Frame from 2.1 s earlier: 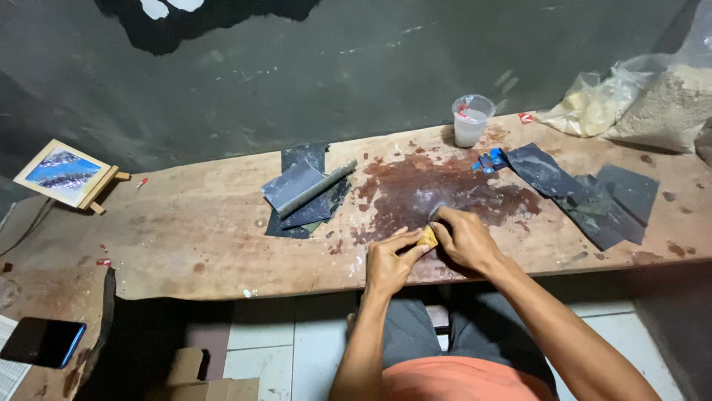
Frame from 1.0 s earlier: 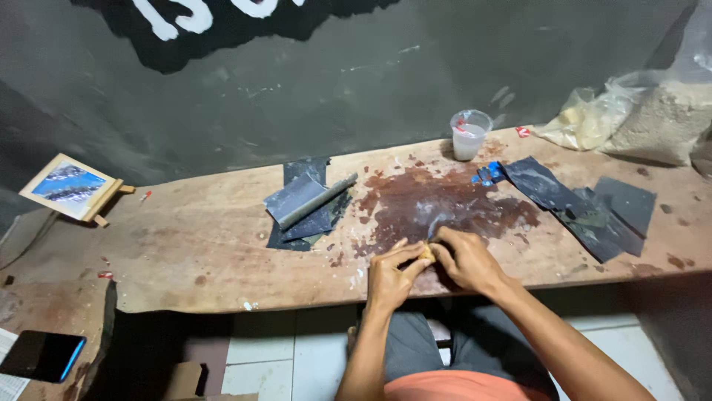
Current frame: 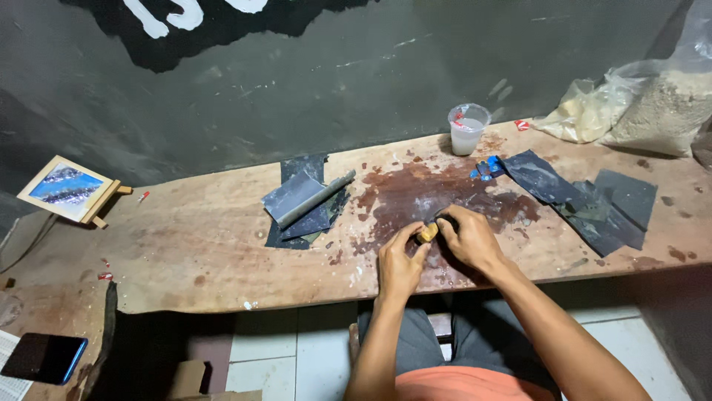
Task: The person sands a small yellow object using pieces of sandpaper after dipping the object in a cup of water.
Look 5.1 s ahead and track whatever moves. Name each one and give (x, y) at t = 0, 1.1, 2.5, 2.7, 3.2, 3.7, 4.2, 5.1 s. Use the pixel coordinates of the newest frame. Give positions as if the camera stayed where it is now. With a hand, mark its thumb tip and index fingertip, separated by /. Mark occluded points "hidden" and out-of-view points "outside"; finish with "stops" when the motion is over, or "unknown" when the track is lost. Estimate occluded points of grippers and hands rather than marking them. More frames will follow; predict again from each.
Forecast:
small yellow object with blue tip: (428, 233) (416, 246) (425, 237) (420, 242) (426, 241) (423, 247) (424, 242) (425, 234)
small folded dark sandpaper piece: (444, 222) (424, 237) (435, 219) (425, 232) (438, 225) (431, 236) (425, 236) (437, 218)
right hand: (441, 221)/(437, 216) (428, 240)/(422, 235) (436, 234)/(432, 230) (428, 241)/(423, 236) (436, 233)/(431, 229) (429, 239)/(423, 235) (428, 239)/(423, 238) (437, 226)/(432, 223)

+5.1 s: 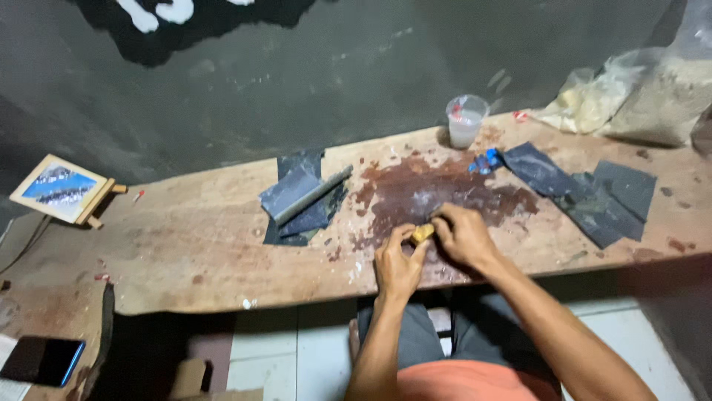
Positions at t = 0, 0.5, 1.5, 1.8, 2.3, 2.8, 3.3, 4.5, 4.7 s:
small folded dark sandpaper piece: (435, 216) (432, 222) (425, 231) (435, 219) (435, 218) (428, 219) (422, 215) (412, 214) (410, 213)
left hand: (425, 246)/(415, 229) (426, 246)/(415, 231) (424, 247)/(418, 235) (424, 249)/(417, 236) (427, 252)/(419, 231) (423, 251)/(414, 231) (424, 248)/(411, 233) (420, 255)/(407, 251) (422, 250)/(408, 243)
right hand: (434, 224)/(430, 221) (430, 228)/(426, 226) (429, 232)/(423, 228) (440, 230)/(435, 225) (436, 226)/(431, 220) (429, 225)/(422, 221) (425, 221)/(419, 216) (415, 227)/(415, 224) (415, 223)/(416, 221)

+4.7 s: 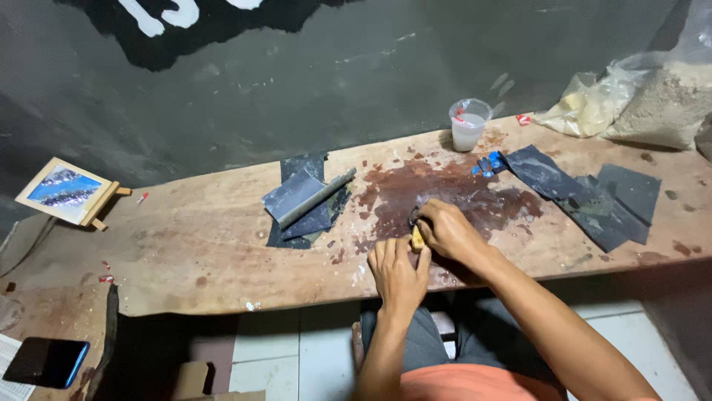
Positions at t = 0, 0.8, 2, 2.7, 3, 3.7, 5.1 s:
small folded dark sandpaper piece: (415, 216) (419, 225) (430, 243) (426, 226) (433, 237) (432, 236) (434, 246)
right hand: (420, 226)/(421, 224) (419, 229)/(417, 226) (429, 248)/(427, 246) (425, 230)/(422, 228) (432, 241)/(430, 239) (431, 243)/(430, 241) (436, 253)/(436, 252)

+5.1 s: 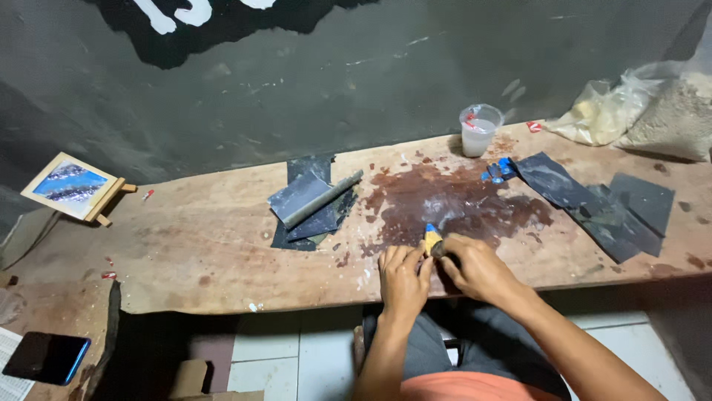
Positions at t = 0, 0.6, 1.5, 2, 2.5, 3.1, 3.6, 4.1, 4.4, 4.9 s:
small yellow object with blue tip: (432, 237) (440, 229) (513, 131) (481, 117) (480, 119) (485, 113) (499, 106) (534, 112) (494, 180) (426, 218)
small folded dark sandpaper piece: (439, 250) (488, 234) (543, 129) hidden hidden hidden (520, 115) (533, 127) (492, 196) (447, 239)
left hand: (432, 258)/(424, 245) (446, 247)/(437, 222) (456, 204)/(460, 190) (438, 232)/(440, 223) (435, 231)/(437, 224) (435, 231)/(437, 223) (438, 233)/(438, 225) (437, 231)/(437, 221) (442, 229)/(431, 208) (419, 228)/(412, 211)
right hand: (441, 257)/(441, 255) (483, 235)/(478, 234) (512, 129)/(512, 126) (478, 119)/(482, 112) (479, 114)/(488, 117) (487, 110)/(507, 113) (507, 107)/(503, 102) (550, 114)/(540, 111) (511, 179)/(500, 172) (454, 242)/(446, 219)

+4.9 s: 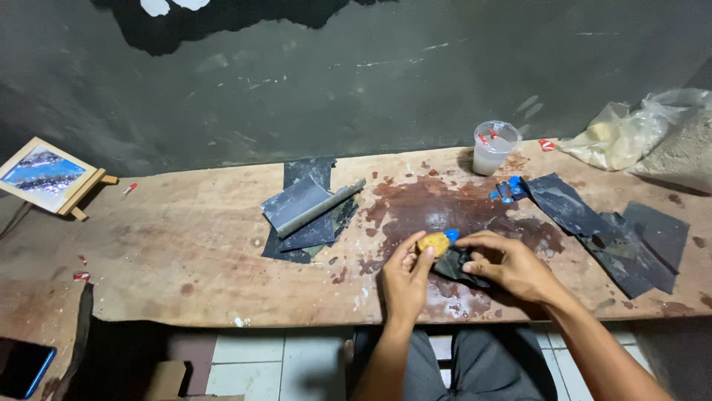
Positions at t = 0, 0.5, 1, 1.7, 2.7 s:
small yellow object with blue tip: (437, 242) (436, 248) (439, 264) hidden (441, 269)
small folded dark sandpaper piece: (457, 265) (455, 264) (495, 250) (470, 254) (470, 264)
left hand: (429, 252)/(422, 232) (434, 263)/(425, 243) (439, 281)/(436, 272) (466, 273)/(453, 263) (466, 267)/(454, 261)
right hand: (464, 269)/(457, 243) (463, 285)/(468, 263) (504, 250)/(497, 240) (487, 256)/(474, 253) (469, 278)/(465, 258)

